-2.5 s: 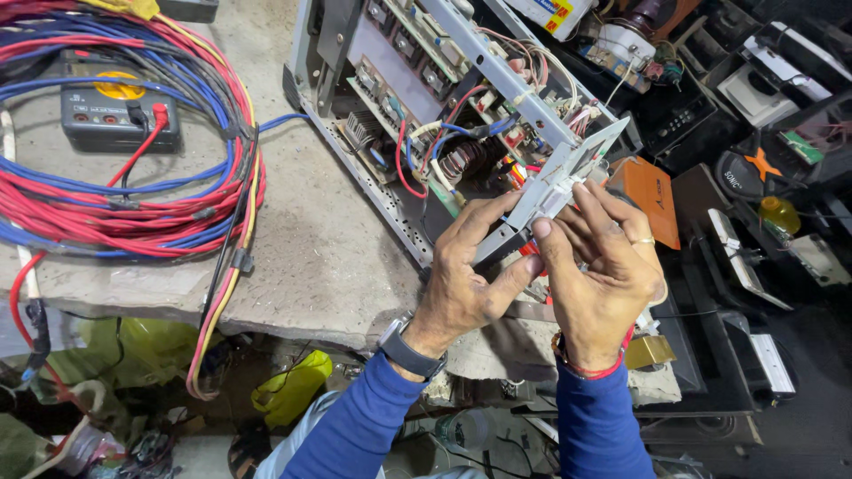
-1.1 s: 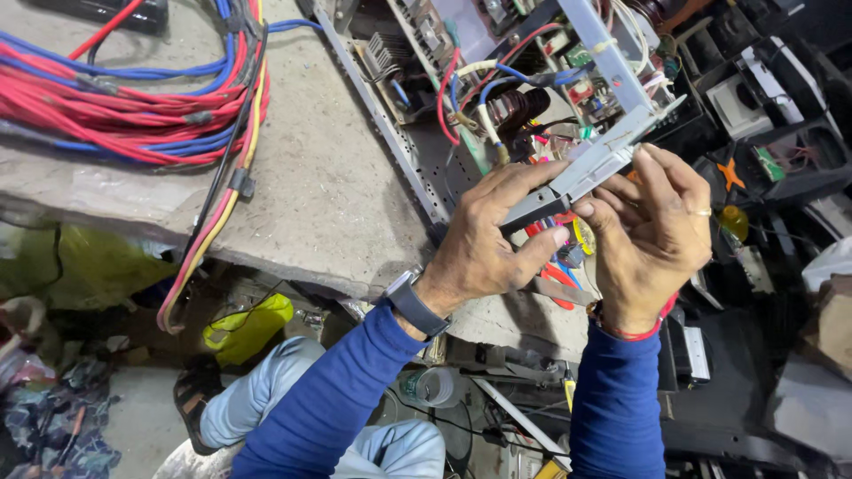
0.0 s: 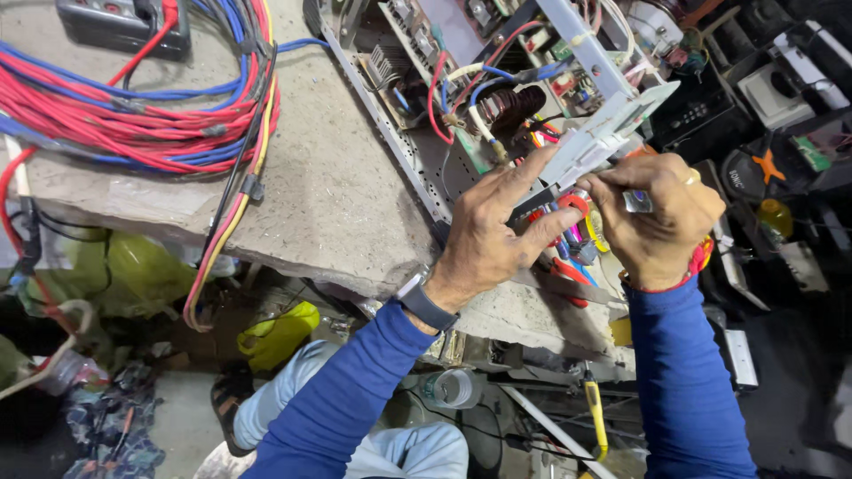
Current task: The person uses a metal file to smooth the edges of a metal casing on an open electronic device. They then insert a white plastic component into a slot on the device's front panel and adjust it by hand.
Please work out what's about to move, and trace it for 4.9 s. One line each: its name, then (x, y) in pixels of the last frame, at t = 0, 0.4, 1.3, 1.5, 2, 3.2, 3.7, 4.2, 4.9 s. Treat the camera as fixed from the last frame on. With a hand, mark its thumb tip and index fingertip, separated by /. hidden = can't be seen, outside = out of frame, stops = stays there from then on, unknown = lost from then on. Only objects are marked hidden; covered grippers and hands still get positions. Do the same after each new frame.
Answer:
white plastic switch module with open black interior: (588, 156) (600, 158) (612, 166) (604, 167) (598, 158) (584, 152) (590, 149) (594, 155) (601, 147)
left hand: (569, 216)/(553, 145) (578, 186)/(563, 144) (570, 189)/(558, 135) (575, 188)/(562, 140) (582, 175)/(568, 129) (579, 181)/(559, 149) (577, 190)/(553, 129) (555, 196)/(553, 115) (561, 198)/(556, 114)
right hand: (577, 182)/(604, 186) (593, 172)/(600, 172) (598, 193)/(651, 152) (594, 190)/(634, 151) (577, 174)/(656, 153) (573, 178)/(661, 127) (580, 198)/(608, 179) (571, 180)/(622, 164) (572, 161)/(619, 151)

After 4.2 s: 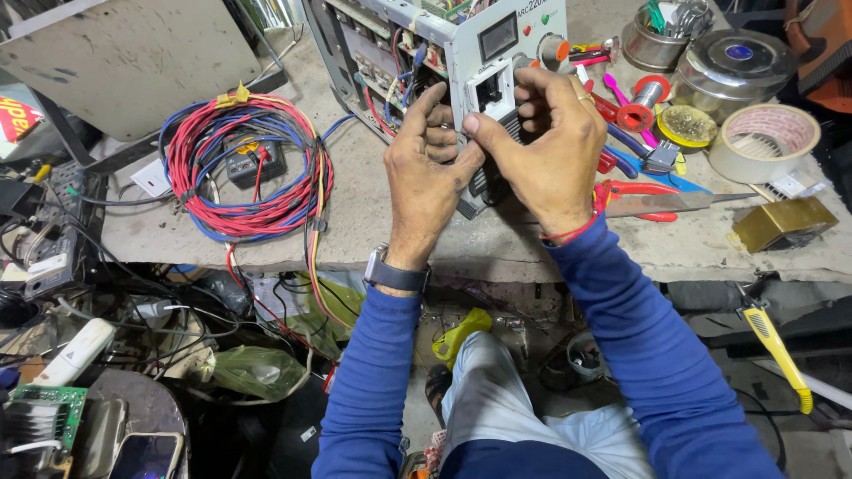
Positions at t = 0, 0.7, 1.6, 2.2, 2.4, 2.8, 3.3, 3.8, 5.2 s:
white plastic switch module with open black interior: (490, 92) (486, 84) (481, 74) (537, 97) (528, 95) (524, 68) (522, 85) (542, 94) (519, 97)
left hand: (486, 139)/(443, 85) (484, 140)/(440, 84) (489, 122)/(458, 111) (478, 148)/(446, 135) (492, 152)/(465, 133) (473, 124)/(464, 108) (456, 142)/(464, 115) (539, 109)/(527, 86) (495, 100)/(509, 78)
right hand: (483, 122)/(525, 81) (471, 108)/(510, 75) (474, 91)/(500, 73) (531, 108)/(557, 83) (517, 121)/(547, 89) (511, 103)/(546, 72) (511, 126)/(546, 82) (526, 125)/(568, 77) (584, 166)/(624, 121)

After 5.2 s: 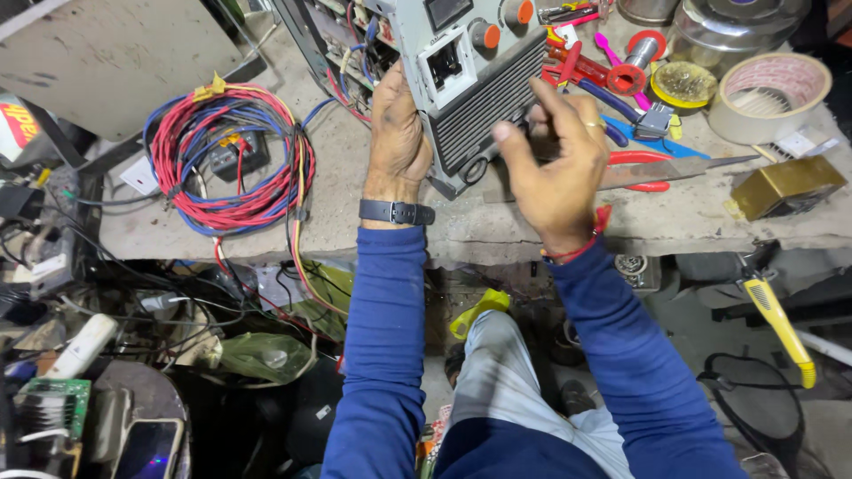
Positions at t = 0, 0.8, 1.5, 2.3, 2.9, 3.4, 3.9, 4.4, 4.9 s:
white plastic switch module with open black interior: (446, 64) (454, 47) (491, 23) (588, 84) (643, 119) (583, 130) (575, 132) (567, 134) (567, 134)
white rocker switch with red indicator: (140, 174) (140, 174) hidden hidden hidden hidden (528, 149) (591, 82) (540, 53)
left hand: (422, 69)/(437, 46) (396, 65)/(430, 44) (418, 52)/(453, 33) (339, 114)/(367, 115) unknown
right hand: (505, 126)/(536, 78) (565, 158)/(579, 138) (537, 180)/(550, 150) (549, 107)/(565, 90) (600, 149)/(617, 150) (527, 154)/(551, 128) (446, 202)/(473, 137) (502, 146)/(537, 81) (455, 105)/(489, 41)

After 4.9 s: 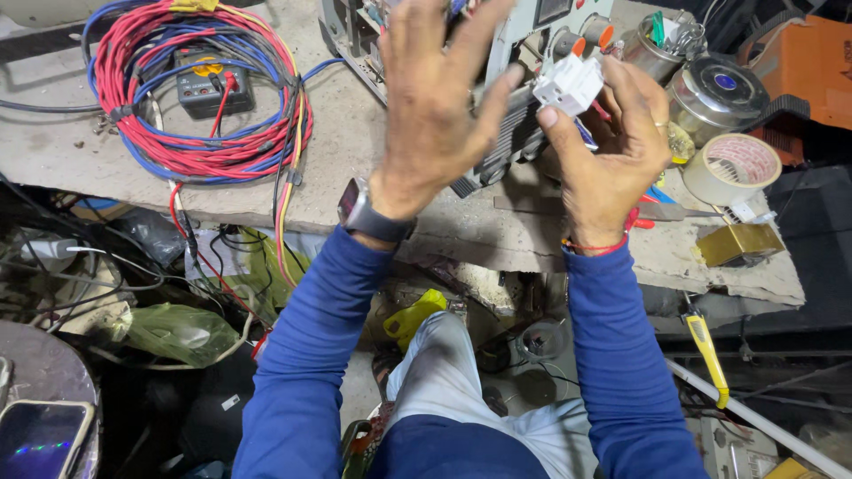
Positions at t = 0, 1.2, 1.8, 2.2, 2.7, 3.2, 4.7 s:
white rocker switch with red indicator: (568, 84) (520, 64) (524, 66) (529, 73) (530, 63) (519, 60) (520, 57)
left hand: (503, 72)/(495, 17) (482, 74)/(497, 38) (478, 90)/(486, 43) (479, 76)/(500, 46) (490, 65)/(505, 47) (483, 71)/(497, 50) (482, 71)/(456, 46)
right hand: (548, 114)/(608, 61) (498, 99)/(531, 52) (523, 101)/(539, 70) (528, 100)/(542, 88) (547, 97)/(559, 90) (524, 115)/(543, 90) (482, 128)/(560, 66)

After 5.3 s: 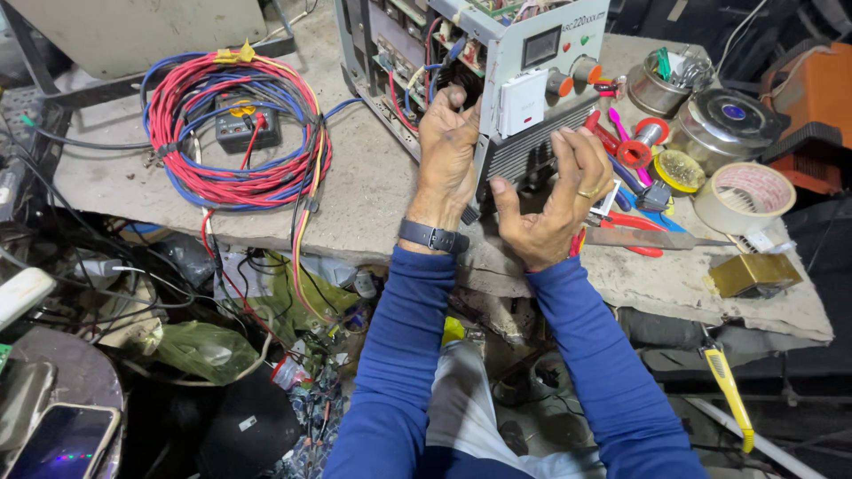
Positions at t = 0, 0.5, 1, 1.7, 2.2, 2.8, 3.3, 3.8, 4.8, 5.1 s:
white rocker switch with red indicator: (522, 102) (537, 99) (533, 104) (482, 105) (476, 100) (504, 104) (508, 109) (515, 102) (533, 99) (547, 97)
left hand: (483, 104)/(463, 95) (494, 97)/(473, 92) (492, 103)/(469, 98) (462, 116)/(453, 97) (455, 110)/(453, 92) (465, 126)/(454, 106) (476, 120)/(455, 113) (480, 106)/(463, 105) (505, 105)/(515, 92) (503, 109)/(529, 86)
right hand: (494, 173)/(558, 130) (499, 187)/(550, 150) (482, 191)/(538, 132) (524, 178)/(544, 161) (512, 183)/(542, 155) (498, 166)/(545, 102) (487, 182)/(519, 128) (522, 178)/(552, 142) (511, 125)/(544, 75) (523, 124)/(556, 77)

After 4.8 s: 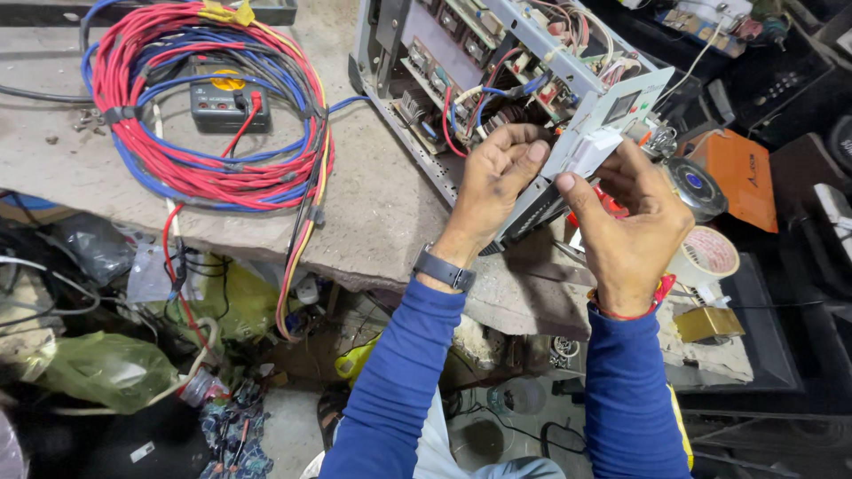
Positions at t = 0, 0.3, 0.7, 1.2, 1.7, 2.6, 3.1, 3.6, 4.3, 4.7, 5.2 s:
white plastic switch module with open black interior: (578, 241) (578, 241) (578, 241) (578, 241) (578, 241) (578, 241) (577, 240) (632, 247) (572, 162) (582, 174) (632, 212)
white rocker switch with red indicator: (591, 153) (596, 151) (597, 156) (614, 170) (635, 195) hidden hidden hidden hidden hidden hidden
left hand: (542, 146)/(547, 133) (545, 152)/(564, 131) (549, 168)/(565, 141) (568, 215)/(564, 147) (557, 203)/(540, 133) unknown
right hand: (562, 174)/(606, 132) (575, 176)/(613, 135) (577, 183)/(612, 147) (595, 195)/(638, 146) (612, 206)/(651, 172) (580, 271)/(605, 245) (564, 250)/(604, 224) (603, 257)/(641, 217) (553, 190)/(596, 138) (565, 215)/(608, 165) (640, 233)/(653, 183)

